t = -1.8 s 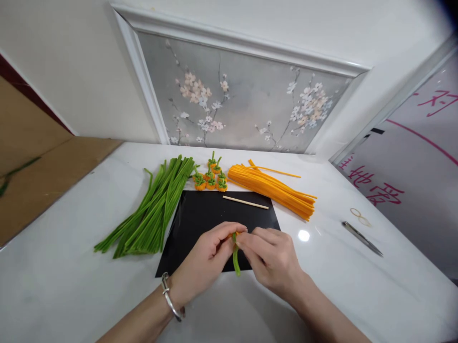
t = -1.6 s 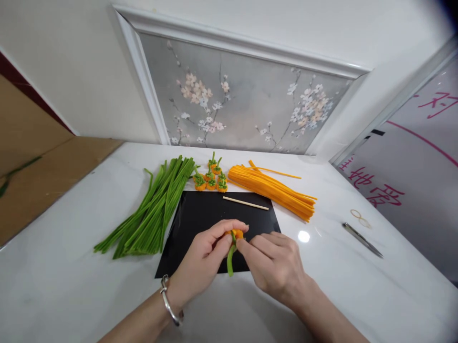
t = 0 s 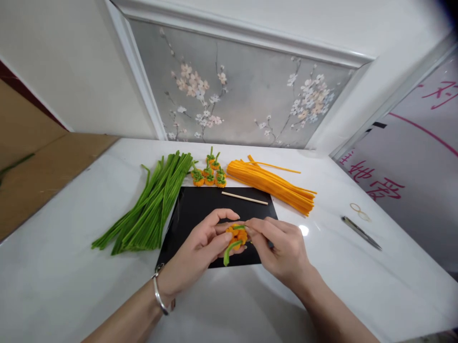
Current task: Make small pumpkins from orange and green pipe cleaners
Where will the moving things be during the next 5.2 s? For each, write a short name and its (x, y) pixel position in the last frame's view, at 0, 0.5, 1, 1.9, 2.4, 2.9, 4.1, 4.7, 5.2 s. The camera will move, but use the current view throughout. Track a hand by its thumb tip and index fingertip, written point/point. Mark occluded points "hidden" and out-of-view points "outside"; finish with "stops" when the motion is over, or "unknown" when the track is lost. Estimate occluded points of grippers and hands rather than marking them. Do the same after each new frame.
orange pipe-cleaner pumpkin with long green stem: (237, 234) (236, 235) (235, 228) (234, 229) (234, 229) (235, 241) (226, 240) (222, 246) (213, 255)
left hand: (236, 232)/(239, 220) (237, 239)/(245, 221) (233, 231)/(238, 221) (233, 229)/(233, 224) (232, 223)/(238, 217) (238, 233)/(243, 233) (230, 224)/(231, 229) (229, 224)/(232, 233) (230, 232)/(227, 246)
right hand: (253, 228)/(243, 227) (251, 230)/(242, 228) (245, 241)/(239, 242) (245, 238)/(236, 238) (248, 240)/(239, 238) (243, 237)/(239, 240) (235, 247)/(228, 246) (229, 254)/(226, 254) (224, 262)/(224, 267)

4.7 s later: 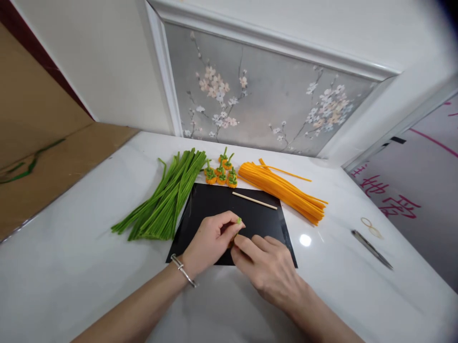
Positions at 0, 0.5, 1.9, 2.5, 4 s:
orange pipe-cleaner pumpkin with long green stem: (233, 242) (225, 249) (230, 237) (229, 236) (242, 236)
left hand: (242, 222)/(243, 230) (243, 229)/(239, 242) (233, 209)/(235, 232) (235, 212)/(236, 229) (248, 233)/(248, 231)
right hand: (240, 251)/(236, 250) (235, 257)/(233, 263) (247, 243)/(234, 232) (237, 246)/(230, 243) (254, 240)/(245, 239)

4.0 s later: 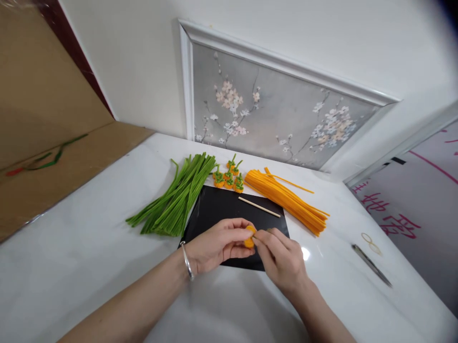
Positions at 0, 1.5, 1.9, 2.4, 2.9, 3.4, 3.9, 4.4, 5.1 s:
orange pipe-cleaner pumpkin with long green stem: (250, 236) (264, 237) (257, 236) (258, 238) (256, 225) (255, 222) (254, 218) (257, 225) (265, 218)
left hand: (257, 232)/(256, 231) (266, 253)/(259, 219) (267, 249)/(264, 234) (253, 242)/(266, 230) (261, 233)/(264, 224) (253, 229)/(255, 223) (253, 225)/(251, 219) (262, 229)/(258, 220) (260, 241)/(263, 245)
right hand: (261, 240)/(252, 239) (267, 228)/(267, 238) (268, 237)/(264, 244) (264, 228)/(262, 240) (266, 235)/(259, 233) (264, 224)/(260, 237) (264, 226)/(256, 242) (263, 229)/(259, 224) (267, 222)/(265, 218)

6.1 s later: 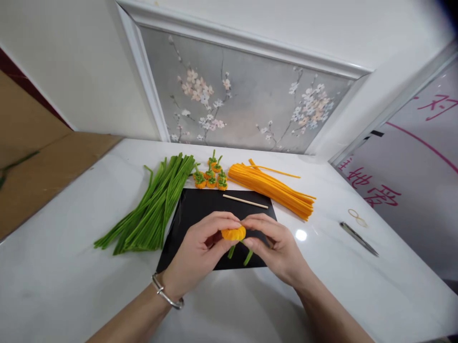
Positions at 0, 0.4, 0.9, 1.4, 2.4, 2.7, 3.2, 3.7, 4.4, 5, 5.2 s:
orange pipe-cleaner pumpkin with long green stem: (233, 232) (239, 233) (241, 227) (240, 231) (241, 237) (243, 240) (242, 240) (241, 240) (239, 235) (239, 233) (238, 231)
left hand: (231, 237)/(241, 227) (235, 241)/(247, 218) (237, 229)/(238, 223) (238, 235)/(238, 229) (238, 239)/(241, 240) (237, 240)/(240, 246) (237, 240)/(238, 249) (239, 239)/(237, 230) (243, 237)/(240, 236) (241, 239)/(243, 223) (241, 235)/(242, 221)
right hand: (246, 239)/(240, 227) (244, 235)/(245, 229) (246, 233)/(247, 223) (245, 234)/(243, 229) (244, 236)/(241, 237) (243, 235)/(240, 239) (242, 236)/(240, 240) (243, 238)/(239, 238) (242, 236)/(239, 233) (246, 237)/(245, 222) (242, 244)/(241, 229)

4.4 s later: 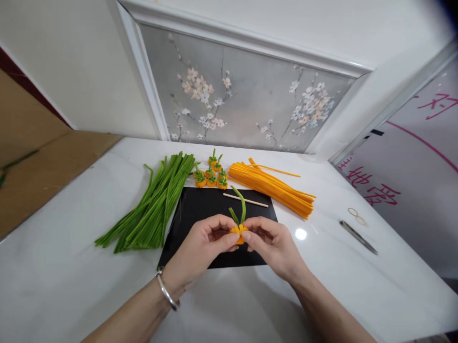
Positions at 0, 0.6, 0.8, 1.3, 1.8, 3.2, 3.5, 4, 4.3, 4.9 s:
orange pipe-cleaner pumpkin with long green stem: (239, 233) (240, 232) (239, 229) (240, 231) (238, 223) (240, 228) (240, 230) (242, 235) (242, 236) (240, 227)
left hand: (243, 235)/(241, 234) (242, 237)/(244, 221) (241, 233)/(242, 220) (243, 239)/(246, 223) (241, 234)/(240, 214) (238, 235)/(244, 217) (234, 231)/(245, 231) (235, 233)/(247, 234) (236, 234)/(248, 234) (241, 235)/(240, 214)
right hand: (242, 234)/(239, 231) (247, 235)/(245, 221) (242, 242)/(241, 227) (250, 232)/(242, 230) (248, 232)/(246, 233) (247, 237)/(245, 222) (247, 237)/(247, 224) (247, 236)/(248, 224) (247, 238)/(247, 225) (252, 224)/(249, 216)

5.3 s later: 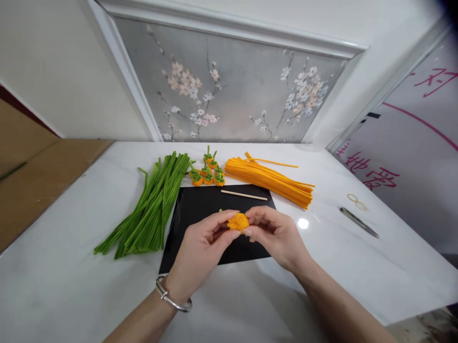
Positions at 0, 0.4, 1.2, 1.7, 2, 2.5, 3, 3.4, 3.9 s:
right hand: (244, 229)/(244, 220) (244, 231)/(247, 212) (243, 235)/(238, 217) (244, 229)/(241, 225) (242, 230)/(239, 229) (242, 229)/(241, 221) (245, 223)/(240, 221) (244, 228)/(238, 213) (244, 230)/(239, 219)

